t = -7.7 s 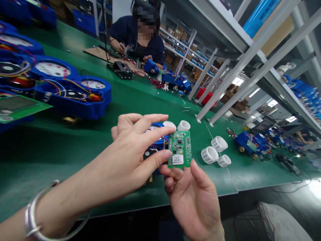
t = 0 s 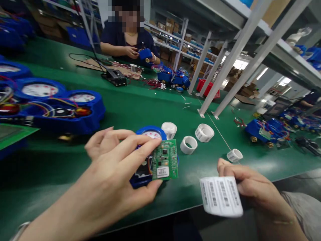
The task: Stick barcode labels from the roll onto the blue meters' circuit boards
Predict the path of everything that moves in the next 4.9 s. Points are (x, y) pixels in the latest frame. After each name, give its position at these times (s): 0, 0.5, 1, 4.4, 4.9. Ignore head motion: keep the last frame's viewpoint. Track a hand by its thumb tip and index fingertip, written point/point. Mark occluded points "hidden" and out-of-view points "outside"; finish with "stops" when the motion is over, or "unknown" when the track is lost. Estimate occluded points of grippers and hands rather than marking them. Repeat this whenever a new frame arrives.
green circuit board: (165, 159) (165, 166) (164, 168) hidden hidden
roll of barcode labels: (221, 196) (218, 227) (218, 229) outside (170, 238)
left hand: (151, 168)/(161, 144) (153, 178)/(162, 151) (152, 179)/(162, 153) unknown
right hand: (233, 188)/(236, 195) (227, 216)/(234, 223) (226, 218)/(234, 226) outside outside

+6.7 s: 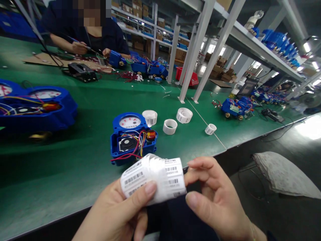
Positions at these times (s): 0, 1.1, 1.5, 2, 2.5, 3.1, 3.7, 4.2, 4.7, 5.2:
roll of barcode labels: (152, 179) (156, 183) (155, 182) (158, 181) (158, 177) (161, 179) (162, 176) (164, 173) (168, 167) (174, 158)
single barcode label: hidden hidden hidden hidden hidden hidden hidden hidden (189, 175) (207, 164)
left hand: (163, 189)/(162, 171) (167, 180)/(170, 174) (167, 179)/(169, 179) (170, 182)/(171, 171) (173, 177)/(168, 162) (171, 179)/(172, 165) (171, 176)/(170, 159) (172, 175)/(171, 161) (178, 165)/(171, 149) (185, 156)/(184, 145)
right hand: (182, 196)/(190, 166) (190, 187)/(192, 170) (182, 195)/(189, 176) (187, 187)/(179, 183) (182, 194)/(177, 188) (187, 187)/(179, 180) (189, 186)/(183, 185) (192, 182)/(185, 185) (196, 177)/(192, 179) (220, 168)/(217, 169)

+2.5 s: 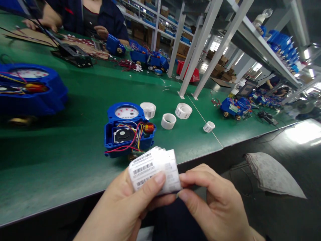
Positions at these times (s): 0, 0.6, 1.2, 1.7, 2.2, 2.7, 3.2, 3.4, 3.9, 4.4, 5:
green circuit board: hidden hidden hidden hidden hidden hidden (148, 151) (148, 151) (148, 151) (148, 151) (143, 145)
roll of barcode labels: (154, 172) (158, 174) (159, 171) (161, 168) (166, 162) (172, 152) (181, 138) (180, 141) (181, 134) (183, 135) (183, 135)
single barcode label: hidden hidden hidden hidden (188, 171) (207, 161) (221, 135) (213, 133) (213, 127) (185, 143) (156, 95)
left hand: (171, 172)/(166, 157) (170, 174)/(170, 160) (169, 171)/(168, 154) (170, 170)/(169, 156) (177, 160)/(170, 144) (184, 152)/(183, 140) (185, 151)/(188, 148) (184, 153)/(185, 147) (190, 149)/(193, 137) unknown
right hand: (180, 190)/(176, 185) (186, 184)/(178, 176) (189, 182)/(182, 182) (192, 179)/(184, 181) (195, 174)/(191, 176) (220, 165)/(217, 166) (202, 153)/(218, 143) (196, 151)/(210, 140) (195, 144)/(212, 133) (155, 174)/(179, 151) (149, 131)/(161, 104)

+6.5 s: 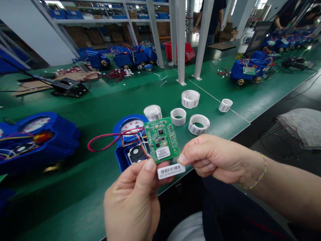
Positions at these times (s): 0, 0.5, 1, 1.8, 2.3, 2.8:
green circuit board: (162, 140) (160, 142) (147, 135) (134, 134) (134, 136) (133, 138)
single barcode label: (171, 171) (169, 172) (178, 172) (151, 169) (151, 167) (149, 167)
left hand: (157, 158)/(157, 164) (157, 160)/(155, 167) (127, 150)/(124, 157) (121, 147)/(127, 150) (120, 147)/(126, 152) (122, 148)/(126, 155)
right hand: (176, 167)/(196, 162) (173, 168)/(193, 163) (183, 172)/(186, 171) (162, 164)/(160, 168) (161, 162)/(160, 166) (159, 163)/(160, 165)

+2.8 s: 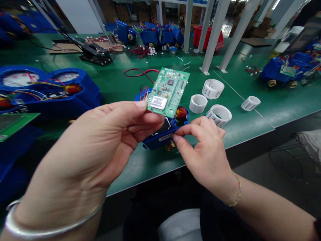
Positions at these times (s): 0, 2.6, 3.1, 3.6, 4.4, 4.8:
green circuit board: (168, 92) hidden hidden hidden (253, 56) (253, 56)
blue water meter: (68, 92) (68, 92) (68, 92) (77, 109) (154, 123) (135, 112)
green circuit board: hidden hidden hidden hidden (128, 139) (110, 129)

